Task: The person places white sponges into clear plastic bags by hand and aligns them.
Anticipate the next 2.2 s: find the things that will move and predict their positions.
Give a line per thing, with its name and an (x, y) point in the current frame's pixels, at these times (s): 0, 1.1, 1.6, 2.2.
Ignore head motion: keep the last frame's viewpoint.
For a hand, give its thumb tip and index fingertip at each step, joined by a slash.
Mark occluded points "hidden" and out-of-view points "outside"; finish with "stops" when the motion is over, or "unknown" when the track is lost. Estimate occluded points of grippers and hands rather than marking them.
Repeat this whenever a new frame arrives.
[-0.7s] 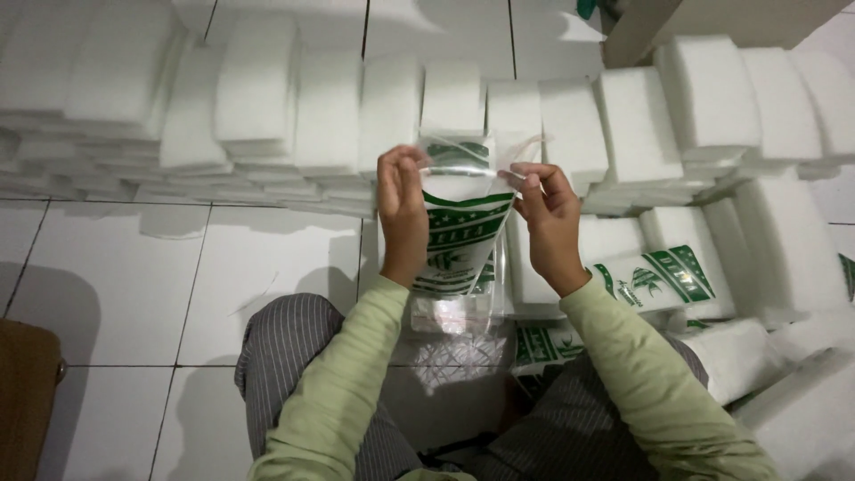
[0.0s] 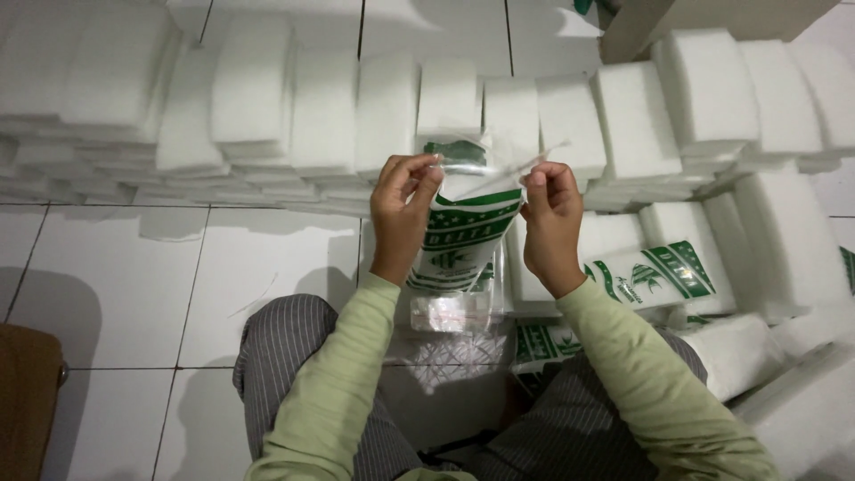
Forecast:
green-printed clear plastic bag: (465, 231) (467, 223) (466, 223) (486, 220)
left hand: (438, 167)/(437, 158) (472, 179)/(425, 149) (432, 166)/(416, 155) (471, 183)/(460, 161)
right hand: (539, 172)/(534, 177) (527, 176)/(527, 156) (473, 201)/(495, 181) (511, 174)/(527, 154)

